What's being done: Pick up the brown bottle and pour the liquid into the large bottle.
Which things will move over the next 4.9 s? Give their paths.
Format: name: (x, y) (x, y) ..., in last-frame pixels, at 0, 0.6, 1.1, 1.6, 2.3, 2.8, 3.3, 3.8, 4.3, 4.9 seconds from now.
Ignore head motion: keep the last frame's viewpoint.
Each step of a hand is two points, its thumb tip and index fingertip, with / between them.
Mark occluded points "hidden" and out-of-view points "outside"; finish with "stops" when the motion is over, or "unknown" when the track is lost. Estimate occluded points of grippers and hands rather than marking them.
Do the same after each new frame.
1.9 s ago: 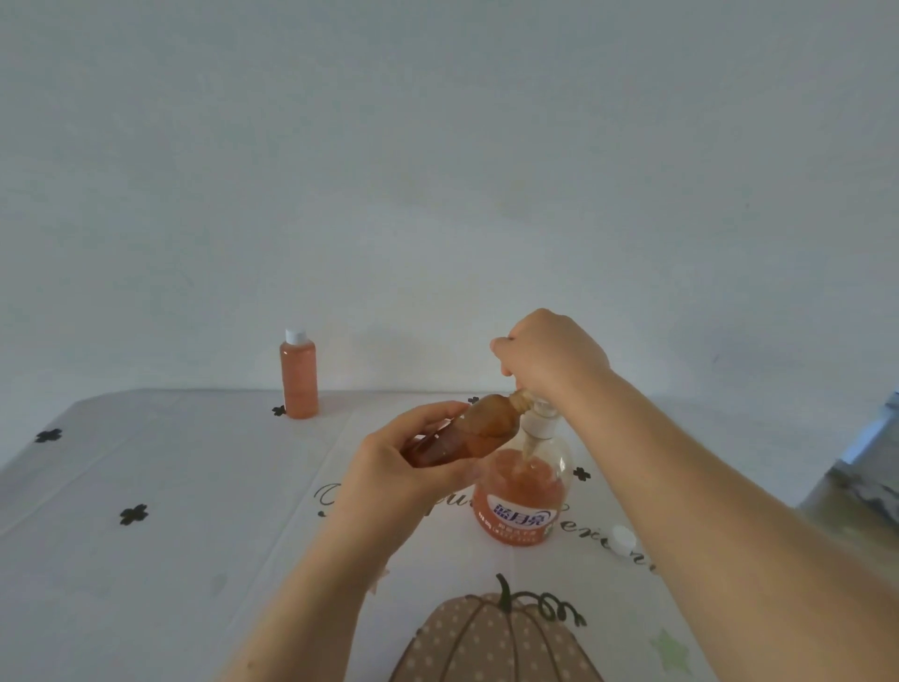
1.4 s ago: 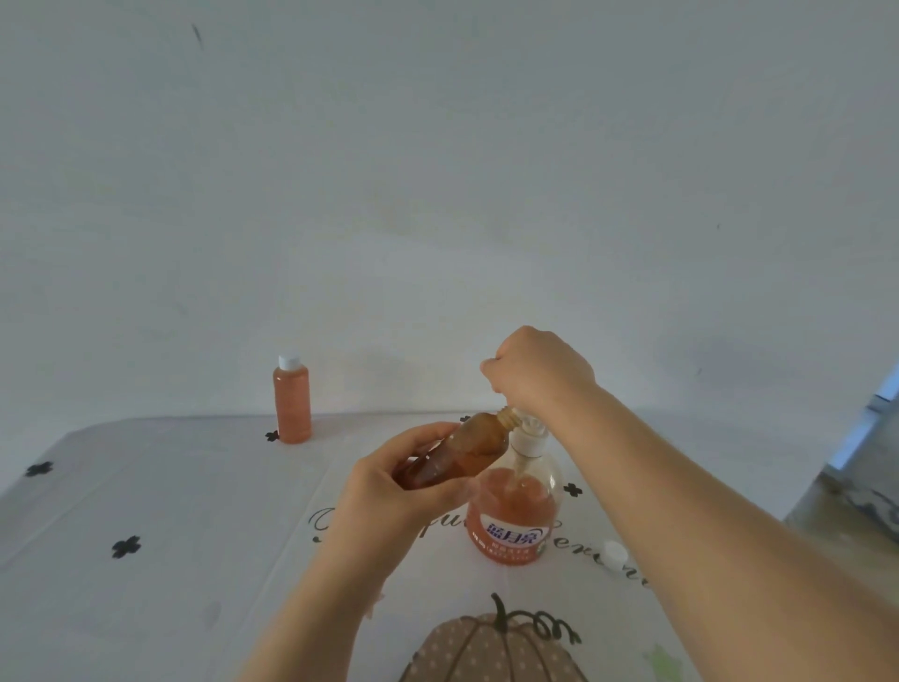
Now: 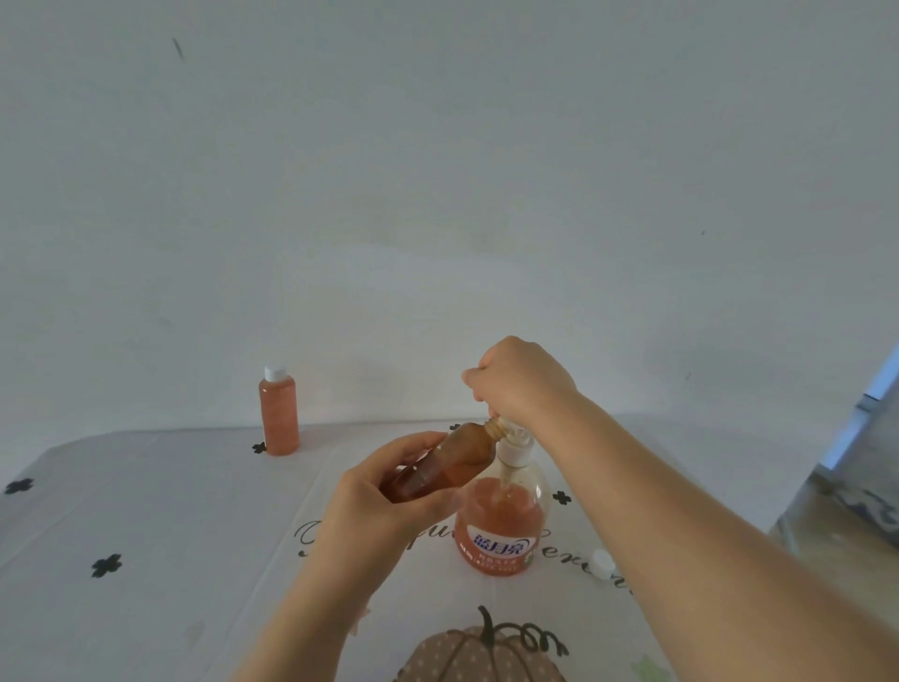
right hand: (481, 377)/(484, 392) (475, 386)/(478, 405) (482, 372)/(488, 391) (483, 373)/(486, 395) (479, 384)/(482, 407) (492, 377)/(494, 394) (486, 384)/(484, 402) (478, 392)/(479, 411) (488, 373)/(493, 392) (484, 379)/(484, 398)

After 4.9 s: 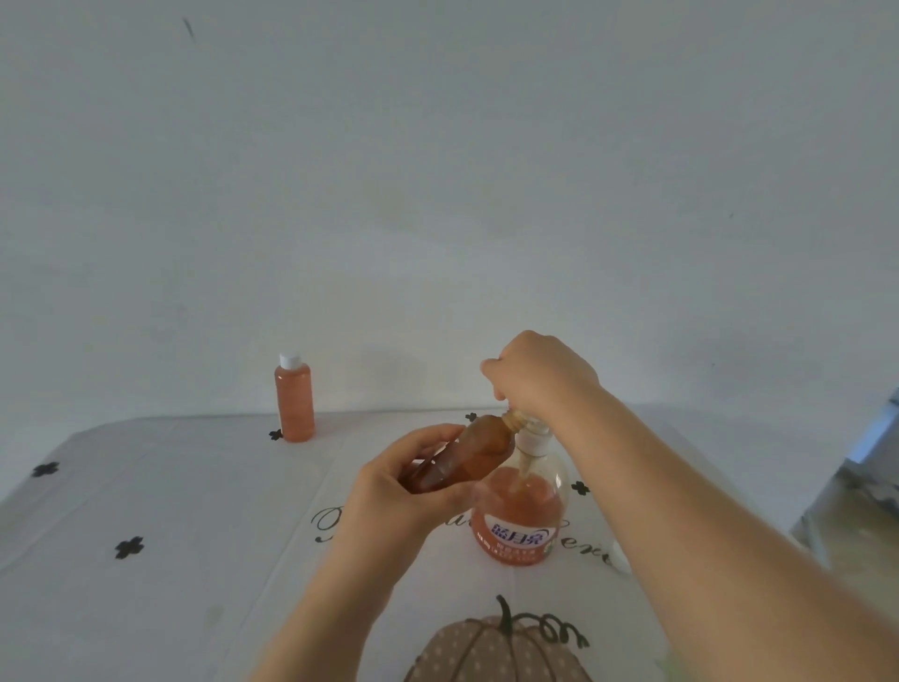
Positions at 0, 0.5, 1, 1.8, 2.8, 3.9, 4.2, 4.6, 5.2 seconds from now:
right hand: (502, 368)/(502, 387) (499, 372)/(500, 393) (511, 362)/(520, 380) (499, 377)/(498, 396) (514, 368)/(515, 380) (508, 361)/(516, 377) (511, 365)/(515, 378) (504, 365)/(508, 385) (506, 372)/(505, 388)

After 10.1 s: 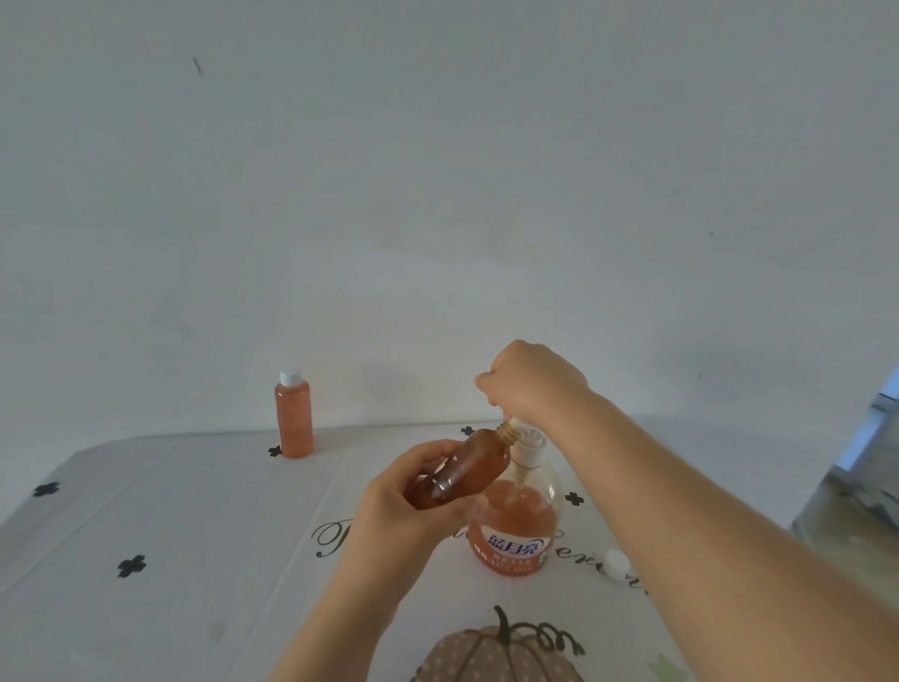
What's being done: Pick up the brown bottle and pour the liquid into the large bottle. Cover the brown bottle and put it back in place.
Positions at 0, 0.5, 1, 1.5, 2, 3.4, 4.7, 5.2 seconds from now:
small brown bottle: (464, 468) (465, 467) (466, 474) (471, 472) (459, 473) (542, 611) (505, 592) (498, 593)
white bottle cap: (617, 564) (617, 564) (617, 564) (617, 564) (617, 564) (624, 564) (555, 553) (542, 550)
left hand: (487, 508)/(473, 450) (489, 504)/(477, 454) (485, 515)/(475, 463) (494, 511)/(483, 459) (480, 507)/(465, 462) (551, 628)/(520, 560) (516, 619)/(500, 548) (512, 617)/(496, 545)
right hand: (498, 381)/(496, 397) (494, 382)/(493, 398) (494, 393)/(493, 410) (501, 366)/(503, 382) (527, 335)/(518, 355) (623, 564)/(597, 538) (530, 512)/(525, 508) (521, 521)/(513, 518)

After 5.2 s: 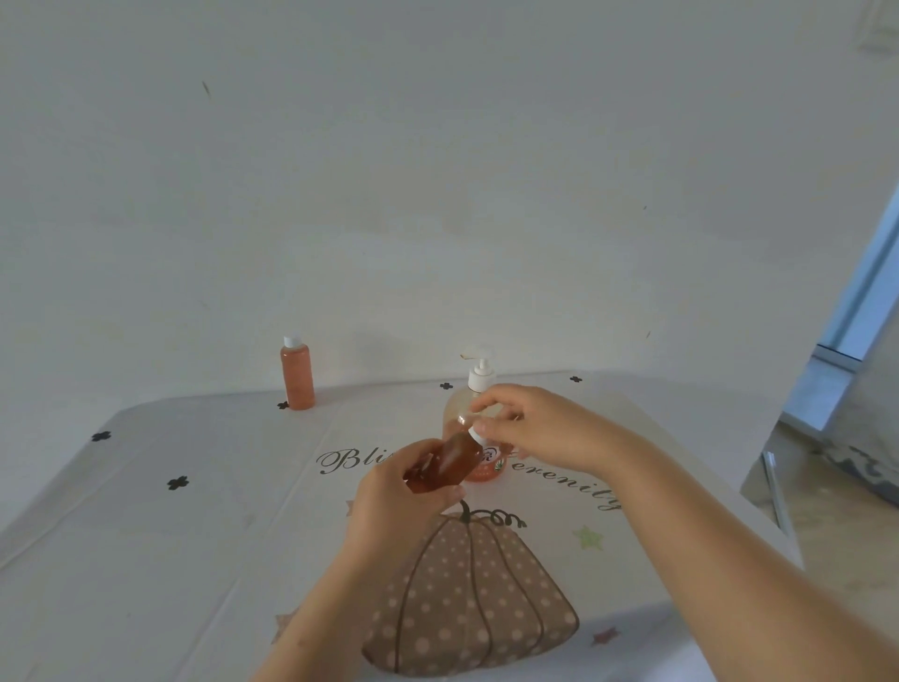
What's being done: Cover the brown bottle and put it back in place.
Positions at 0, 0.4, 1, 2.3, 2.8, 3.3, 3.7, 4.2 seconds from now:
small brown bottle: (447, 460) (451, 461) (423, 454) (341, 365) (342, 363) (337, 356) stops
white bottle cap: (479, 433) (479, 430) hidden (341, 331) stops
left hand: (465, 492)/(453, 444) (468, 495)/(466, 451) (437, 480)/(434, 447) (302, 370)/(290, 373) (306, 383)/(291, 367) (295, 372)/(289, 361) (350, 394)/(353, 378) (453, 437)/(445, 412)
right hand: (468, 421)/(466, 424) (468, 423)/(481, 439) (442, 413)/(454, 434) (324, 352)/(355, 342) (335, 376)/(352, 353) (343, 378)/(355, 354) (418, 404)/(408, 395) (482, 451)/(503, 414)

